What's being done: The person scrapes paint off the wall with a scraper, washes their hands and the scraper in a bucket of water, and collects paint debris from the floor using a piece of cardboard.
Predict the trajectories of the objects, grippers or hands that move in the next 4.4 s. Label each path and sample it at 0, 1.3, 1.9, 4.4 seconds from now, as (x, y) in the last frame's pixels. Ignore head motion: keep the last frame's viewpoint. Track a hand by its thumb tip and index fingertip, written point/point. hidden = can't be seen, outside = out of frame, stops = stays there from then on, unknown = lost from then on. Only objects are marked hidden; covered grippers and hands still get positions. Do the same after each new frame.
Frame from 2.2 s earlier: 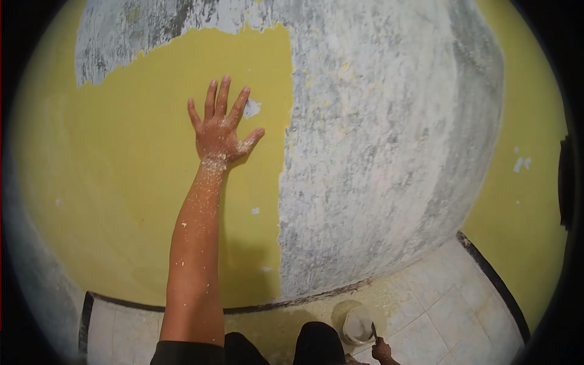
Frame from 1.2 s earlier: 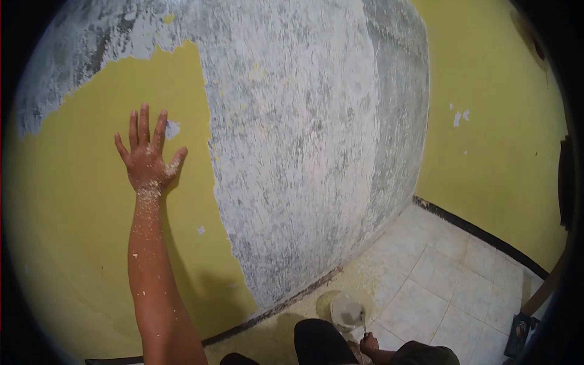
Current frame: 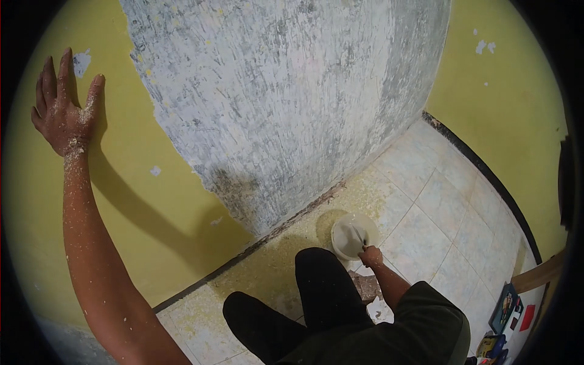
left hand: (99, 71)/(72, 45) (87, 75)/(67, 55) unknown

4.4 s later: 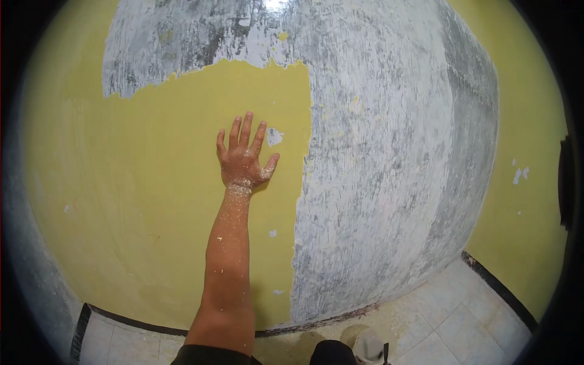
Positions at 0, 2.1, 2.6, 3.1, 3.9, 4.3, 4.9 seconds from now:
metal paint scraper: hidden (370, 348) (387, 298) (317, 212) (311, 206) (313, 208) (316, 191)

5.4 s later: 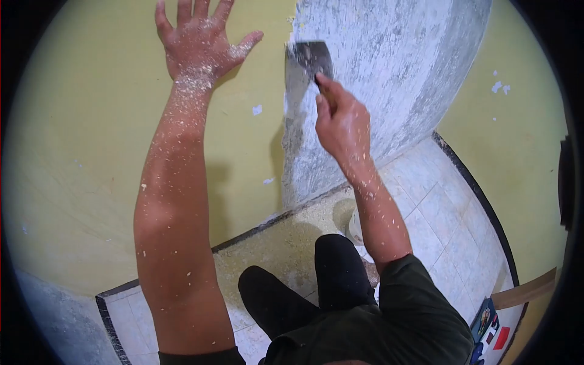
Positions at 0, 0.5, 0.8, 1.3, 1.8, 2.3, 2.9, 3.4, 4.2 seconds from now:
metal paint scraper: (315, 62) (313, 26) (311, 25) (314, 49) (317, 38) (315, 48) (322, 28) outside (330, 2)
left hand: (255, 37)/outside (257, 33)/outside (256, 36)/outside (256, 37)/outside (253, 50)/outside unknown
right hand: (323, 99)/(324, 80) (322, 65)/(321, 49) (320, 63)/(320, 47) (327, 86)/(326, 69) (324, 73)/(326, 56) (324, 78)/(326, 62) (336, 62)/(335, 47) (330, 24)/(333, 11) (341, 36)/(341, 22)

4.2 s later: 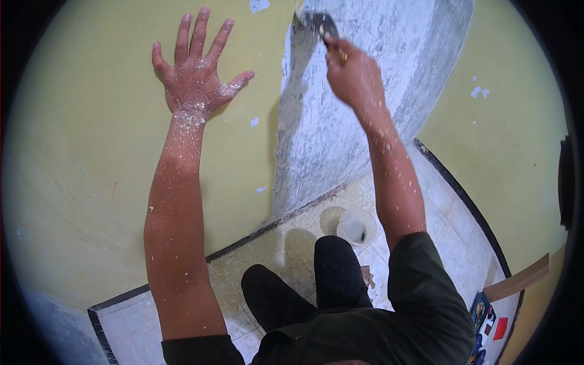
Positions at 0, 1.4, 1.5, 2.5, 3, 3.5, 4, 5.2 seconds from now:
metal paint scraper: (323, 27) (321, 65) (319, 69) (314, 80) (314, 74) (319, 58) (364, 225) hidden
right hand: (331, 58)/(331, 45) (332, 94)/(331, 82) (330, 95)/(330, 83) (326, 113)/(325, 98) (326, 103)/(323, 90) (327, 90)/(326, 76) (368, 231)/(366, 229) (350, 238)/(350, 236)

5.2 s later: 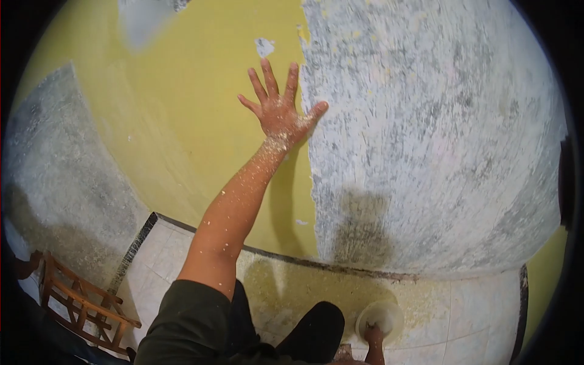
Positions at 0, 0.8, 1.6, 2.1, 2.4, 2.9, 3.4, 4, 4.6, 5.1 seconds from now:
metal paint scraper: hidden (382, 250) (326, 66) (325, 62) (322, 62) (318, 67) (322, 41) (317, 28) (316, 33) (316, 27)
left hand: (326, 106)/(295, 65) (284, 49)/(267, 7) (308, 61)/(311, 78) (310, 54)/(309, 67) (306, 59)/(302, 72) (304, 62)/(300, 73) (310, 44)/(302, 55) (305, 28)/(301, 34) (302, 38)/(299, 42) (303, 26)/(295, 34)
right hand: (367, 327)/(371, 327) (375, 265)/(381, 264) (317, 77)/(323, 81) (317, 73)/(322, 80) (316, 70)/(320, 74) (309, 77)/(314, 78) (310, 46)/(315, 50) (308, 36)/(312, 41) (303, 45)/(306, 42) (305, 40)/(311, 38)

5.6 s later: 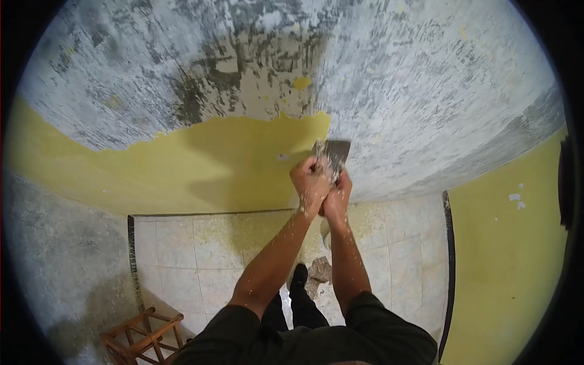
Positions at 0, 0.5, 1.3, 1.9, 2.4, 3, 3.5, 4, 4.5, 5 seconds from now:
metal paint scraper: (332, 157) (328, 164) (333, 154) (332, 153) (341, 140) (344, 137) (333, 152) (328, 154) stops
left hand: (323, 164)/(318, 172) (319, 163)/(319, 172) (322, 161)/(321, 171) (324, 162)/(320, 171) (332, 144)/(324, 155) (334, 151)/(328, 163) (321, 155)/(322, 166) (317, 155)/(316, 168) (312, 158)/(312, 169) (316, 154)/(313, 165)
right hand: (326, 171)/(328, 162) (321, 177)/(324, 167) (325, 179)/(328, 165) (324, 175)/(327, 161) (331, 160)/(332, 150) (335, 168)/(338, 155) (325, 173)/(327, 161) (319, 172)/(322, 161) stops

